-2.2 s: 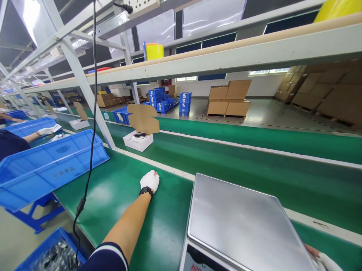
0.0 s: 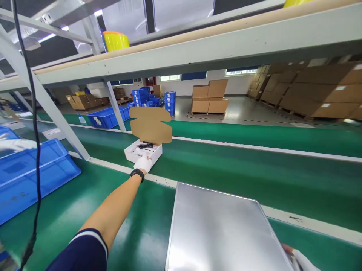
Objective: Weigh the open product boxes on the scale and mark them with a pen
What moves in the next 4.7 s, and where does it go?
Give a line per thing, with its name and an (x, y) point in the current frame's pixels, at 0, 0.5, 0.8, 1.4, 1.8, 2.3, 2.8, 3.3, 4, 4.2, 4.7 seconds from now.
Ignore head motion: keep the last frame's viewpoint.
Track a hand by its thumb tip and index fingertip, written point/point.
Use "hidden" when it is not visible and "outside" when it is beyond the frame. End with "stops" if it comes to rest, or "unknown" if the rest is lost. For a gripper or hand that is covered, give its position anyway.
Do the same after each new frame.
open white product box with brown lid: (145, 147) (129, 195) (124, 205) (181, 205) (211, 219) (211, 219) (211, 219) (211, 219) (208, 219) (208, 217) (206, 220)
slim white pen: hidden hidden hidden (292, 264) (290, 261) (293, 267) outside (191, 172) (190, 198) stops
left hand: (151, 157)/(149, 155) (120, 223)/(123, 216) (98, 219)/(102, 218) (144, 211)/(142, 214) (143, 210)/(145, 213) (142, 219)/(144, 219) (149, 198)/(154, 197) (152, 174)/(159, 176) (165, 161)/(171, 173) (165, 161)/(171, 174) (165, 160)/(166, 178)

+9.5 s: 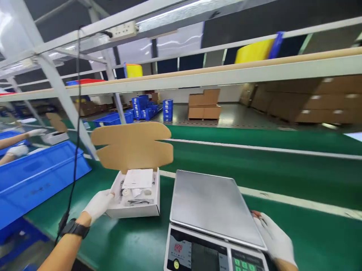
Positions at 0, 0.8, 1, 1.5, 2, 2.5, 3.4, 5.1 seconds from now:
open white product box with brown lid: (136, 181) (199, 181) (199, 181) (199, 181) (199, 181) (200, 184) (203, 185) (193, 166)
slim white pen: (265, 227) (265, 227) (266, 228) (266, 227) (300, 202) (184, 172) (183, 175) hidden
left hand: (115, 191)/(119, 194) (149, 191)/(150, 195) (148, 198)/(148, 202) (148, 199)/(148, 203) (145, 185)/(147, 189) (162, 150)/(169, 158) (164, 150)/(168, 162) unknown
right hand: (253, 214)/(249, 213) (256, 216)/(251, 214) (257, 217)/(253, 214) (259, 219)/(255, 212) (258, 181)/(255, 183) (171, 164)/(173, 166) (170, 165)/(176, 169) (252, 240)/(245, 232)

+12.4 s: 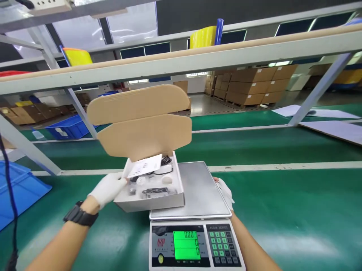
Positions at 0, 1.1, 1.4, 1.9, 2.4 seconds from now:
open white product box with brown lid: (148, 170) (172, 170) (172, 170) (171, 173) (172, 174)
slim white pen: hidden hidden (253, 162) (156, 151) (159, 164)
left hand: (125, 177)/(125, 180) (128, 197)/(130, 200) (132, 176)/(137, 177) (135, 148)/(144, 151) (140, 147)/(146, 156)

